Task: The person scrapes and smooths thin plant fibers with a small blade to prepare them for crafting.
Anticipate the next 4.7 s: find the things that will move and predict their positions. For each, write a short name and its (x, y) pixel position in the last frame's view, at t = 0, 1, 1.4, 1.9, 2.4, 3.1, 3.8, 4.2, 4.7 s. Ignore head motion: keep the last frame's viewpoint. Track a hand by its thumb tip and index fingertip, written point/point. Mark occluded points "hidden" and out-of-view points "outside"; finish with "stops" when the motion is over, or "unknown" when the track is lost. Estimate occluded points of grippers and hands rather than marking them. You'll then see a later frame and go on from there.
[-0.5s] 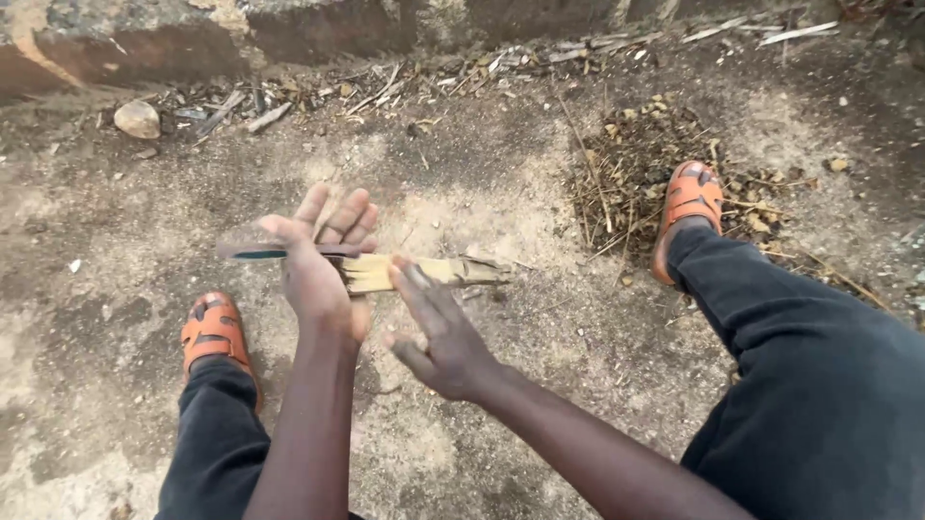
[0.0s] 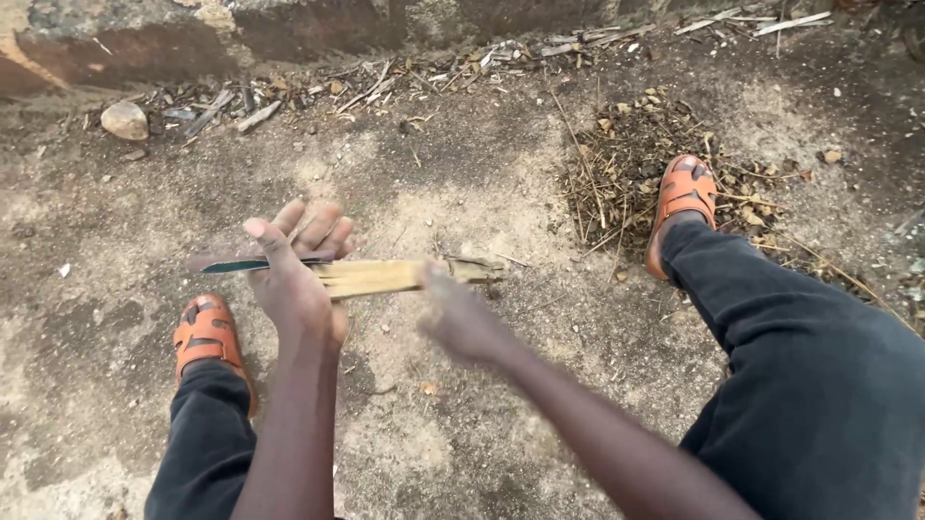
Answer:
small dark blade with brown sides: (267, 263) (258, 265) (311, 258) (412, 203) (435, 200) (434, 176) (367, 242) (360, 260) (365, 227)
left hand: (250, 224)/(300, 207) (247, 223)/(287, 205) (317, 222)/(341, 188) (346, 218)/(324, 187) (384, 229)/(385, 222) (410, 237)/(406, 240) (291, 226)/(311, 182) (312, 221)/(311, 187) (328, 241)/(322, 195)
right hand: (426, 322)/(414, 274) (428, 289)/(394, 232) (396, 253)/(371, 218) (453, 220)/(446, 204) (419, 237)/(419, 228) (416, 223)/(411, 212) (395, 276)/(387, 266) (389, 259)/(380, 263) (389, 263)/(385, 267)

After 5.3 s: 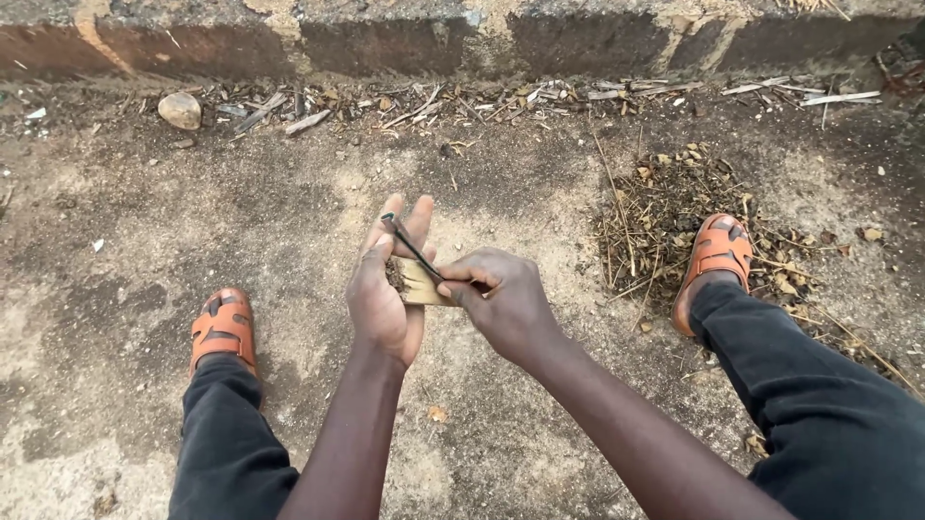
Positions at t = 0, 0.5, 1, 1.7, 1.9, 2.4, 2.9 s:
small dark blade with brown sides: (416, 254) (440, 270) (389, 268) (384, 297) (445, 286) (382, 315) (425, 314)
left hand: (385, 236)/(393, 196) (389, 245)/(401, 202) (372, 245)/(395, 209) (388, 252)/(395, 204) (374, 250)/(386, 203) (377, 244)/(382, 229) (358, 245)/(375, 225)
right hand: (441, 289)/(434, 277) (450, 289)/(447, 285) (426, 288)/(420, 278) (414, 293)/(409, 299) (456, 298)/(450, 294) (420, 315)/(419, 307) (428, 312)/(428, 310)

